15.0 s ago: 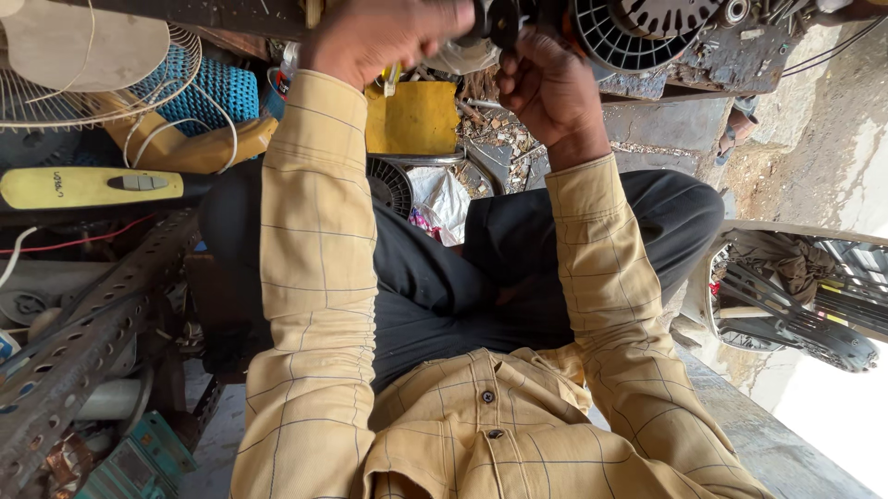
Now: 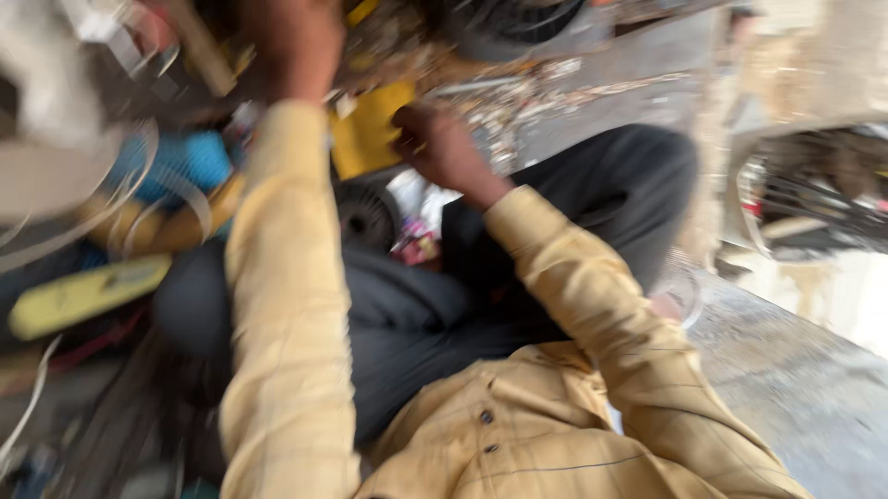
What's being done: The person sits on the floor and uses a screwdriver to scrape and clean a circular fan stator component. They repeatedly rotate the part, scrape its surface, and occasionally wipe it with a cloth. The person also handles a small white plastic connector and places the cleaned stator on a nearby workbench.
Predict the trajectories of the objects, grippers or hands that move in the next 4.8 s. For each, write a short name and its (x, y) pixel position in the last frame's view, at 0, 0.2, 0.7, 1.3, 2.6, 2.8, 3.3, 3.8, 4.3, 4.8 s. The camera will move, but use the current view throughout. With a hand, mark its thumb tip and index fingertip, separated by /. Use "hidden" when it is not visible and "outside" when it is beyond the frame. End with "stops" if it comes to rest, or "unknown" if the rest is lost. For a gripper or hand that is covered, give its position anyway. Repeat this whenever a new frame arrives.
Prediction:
yellow screwdriver: hidden hidden (343, 69) (367, 89) (332, 52) (271, 23) outside (332, 86) (260, 88) (257, 79)
black ribbed plastic spool: (511, 21) (511, 21) (511, 21) (511, 21) (511, 21) (511, 21) (511, 21) (511, 21) (511, 21) outside
left hand: (320, 7)/outside (312, 4)/outside (361, 64)/(354, 62) (402, 82)/(401, 69) (356, 44)/(346, 45) (288, 34)/(277, 29) (225, 20)/outside (355, 62)/(375, 71) (282, 70)/(277, 30) (280, 46)/(281, 51)
right hand: (395, 145)/(393, 126) (379, 144)/(376, 119) (385, 97)/(363, 82) (413, 78)/(398, 86) (411, 66)/(407, 79) (405, 68)/(400, 81) (391, 71)/(386, 76) (356, 104)/(332, 126) (379, 82)/(381, 58) (495, 19)/(466, 29)

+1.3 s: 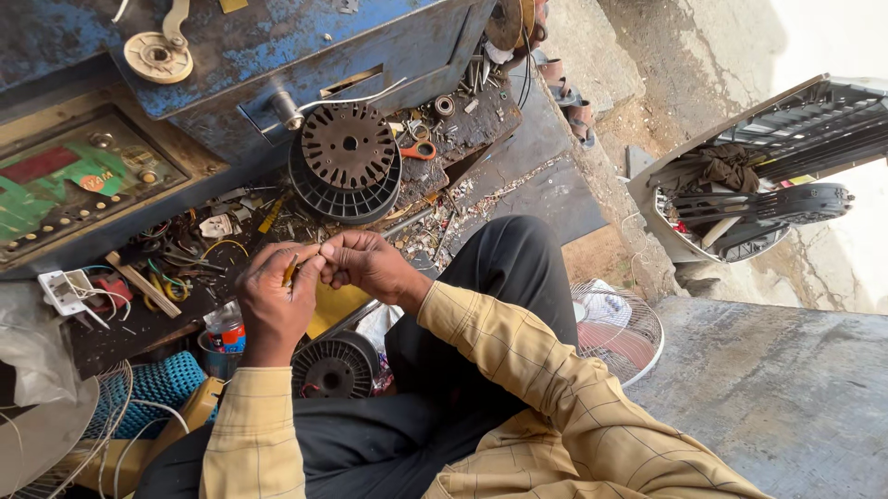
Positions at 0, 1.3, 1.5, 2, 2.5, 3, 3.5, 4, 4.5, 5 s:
yellow screwdriver: (290, 272) (262, 253) (213, 250) (153, 253) (263, 280) (205, 304) (203, 297) (187, 317) (205, 315) (254, 275)
round slotted metal fan stator: (348, 144) (348, 144) (348, 144) (348, 144) (348, 144) (348, 144) (343, 141) (330, 151) (353, 155) (348, 201)
black ribbed plastic spool: (346, 175) (346, 175) (346, 175) (346, 175) (346, 175) (346, 175) (344, 171) (330, 187) (343, 192) (340, 218)
left hand: (316, 256)/(312, 248) (278, 241)/(272, 244) (228, 252)/(219, 252) (177, 260)/(165, 247) (275, 256)/(295, 256) (220, 284)/(211, 257) (217, 267)/(219, 269) (189, 270)/(191, 267) (220, 270)/(215, 265) (280, 250)/(281, 250)
right hand: (331, 247)/(322, 257) (328, 239)/(329, 249) (324, 242)/(325, 251) (313, 248)/(312, 252) (286, 286)/(274, 308) (306, 259)/(305, 241) (372, 188)/(357, 201) (335, 199)/(315, 195) (341, 197)/(325, 202) (394, 188)/(380, 193)

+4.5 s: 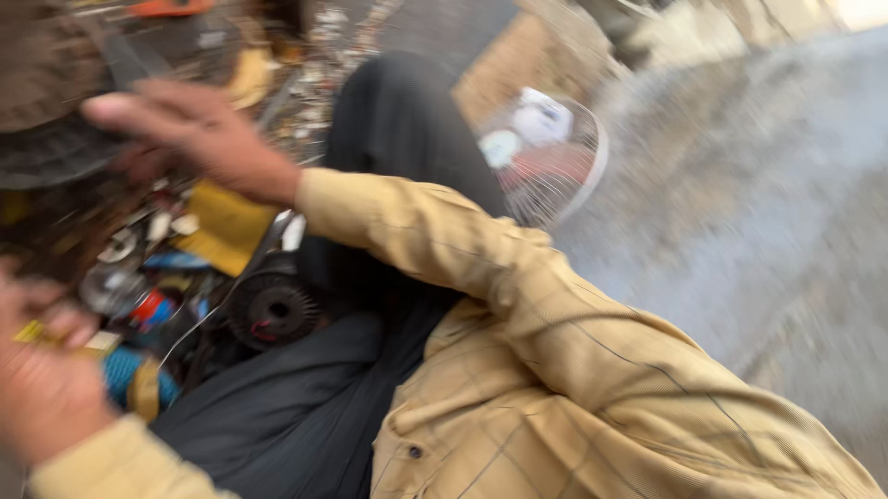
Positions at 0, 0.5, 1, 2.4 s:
yellow screwdriver: (49, 337) (80, 267) (9, 298) hidden
round slotted metal fan stator: (28, 58) (71, 141) (95, 93) outside
black ribbed plastic spool: (55, 132) (81, 168) (111, 136) hidden
left hand: (24, 282)/(15, 276) (89, 224)/(95, 222) outside unknown
right hand: (123, 118)/(116, 130) (188, 78)/(178, 91) (155, 4)/outside (106, 175)/(79, 200)

